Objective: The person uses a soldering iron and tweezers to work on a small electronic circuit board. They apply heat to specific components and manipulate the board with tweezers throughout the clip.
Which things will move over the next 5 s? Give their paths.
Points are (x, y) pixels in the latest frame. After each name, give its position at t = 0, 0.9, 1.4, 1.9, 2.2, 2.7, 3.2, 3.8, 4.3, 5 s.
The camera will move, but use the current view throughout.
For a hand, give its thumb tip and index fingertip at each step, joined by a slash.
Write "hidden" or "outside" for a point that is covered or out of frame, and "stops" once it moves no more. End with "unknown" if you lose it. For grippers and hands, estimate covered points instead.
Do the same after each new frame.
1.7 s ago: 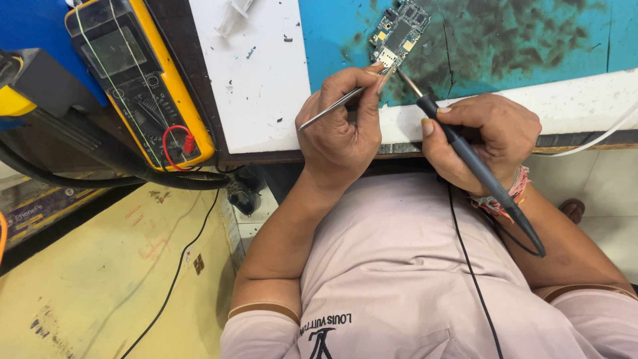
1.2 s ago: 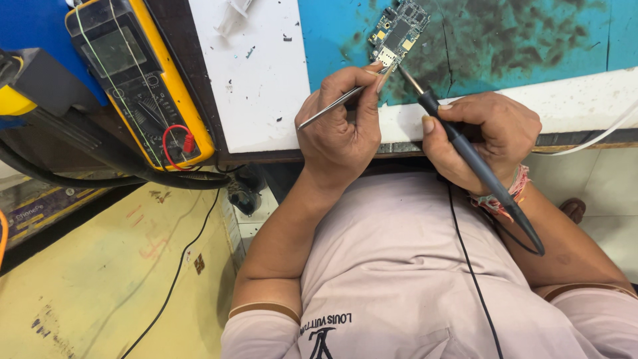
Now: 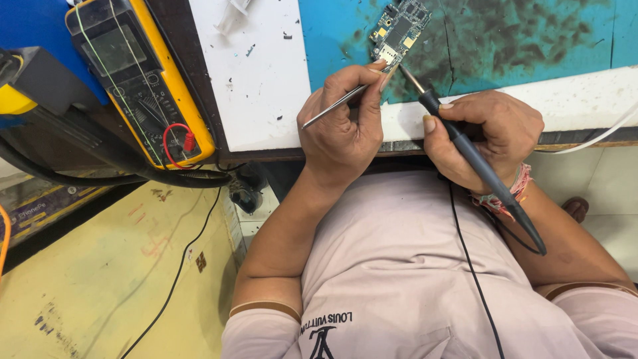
soldering iron with dark grey handle: (470, 153) (510, 141) (615, 75) (574, 80) (555, 83) (518, 84) (512, 85) (509, 86) (507, 87) (508, 94)
metal tweezers: (344, 100) (341, 98) (340, 96) (329, 100) (376, 104) (425, 59) (443, 63) (445, 57) (447, 50) (410, 58)
round metal tin: hidden hidden hidden hidden (494, 37) (494, 50) (492, 51) (490, 52) (492, 47) (494, 46)
left hand: (384, 77)/(372, 73) (382, 78)/(368, 70) (382, 77)/(366, 63) (376, 78)/(367, 56) (426, 76)/(427, 55) (471, 42)/(478, 25) (479, 43)/(490, 24) (478, 43)/(488, 25) (482, 40)/(490, 19) (469, 51)/(476, 39)
right hand: (430, 115)/(451, 110) (473, 102)/(492, 92) (507, 47)/(536, 22) unknown

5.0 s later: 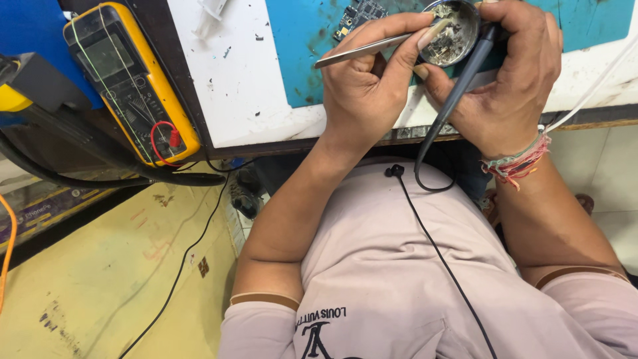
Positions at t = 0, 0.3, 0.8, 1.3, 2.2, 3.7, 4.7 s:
soldering iron with dark grey handle: (467, 76) (477, 81) (475, 86) (506, 112) (440, 140) stops
metal tweezers: (371, 47) (382, 53) (370, 56) (305, 97) (327, 103) stops
left hand: (423, 37)/(426, 25) (431, 42)/(433, 27) (422, 45)/(422, 35) (347, 75)/(344, 61) (355, 80)/(352, 68) stops
right hand: (430, 79)/(486, 21) (452, 65)/(492, 27) (466, 50)/(482, 37) (470, 86)/(476, 52) (403, 108)/(418, 99) stops

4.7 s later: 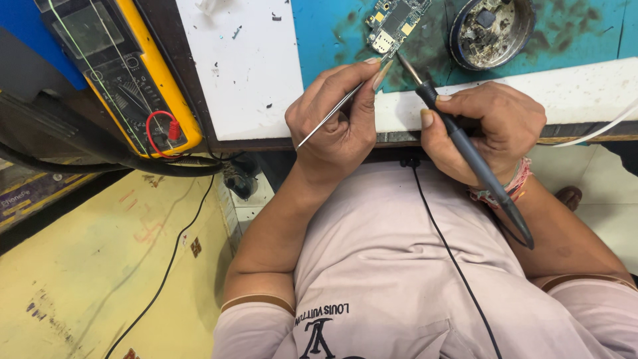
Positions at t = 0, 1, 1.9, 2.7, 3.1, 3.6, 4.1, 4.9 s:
soldering iron with dark grey handle: (466, 148) (487, 126) (489, 97) (483, 133) stops
metal tweezers: (341, 103) (298, 98) (319, 97) (352, 98) stops
small circuit board: (397, 20) (396, 22) (380, 24) (376, 17) stops
left hand: (377, 77)/(372, 62) (345, 76)/(342, 64) (365, 71)/(361, 53) (390, 62)/(387, 47) stops
right hand: (426, 110)/(446, 103) (440, 90)/(463, 58) (453, 77)/(476, 18) (437, 87)/(459, 81) stops

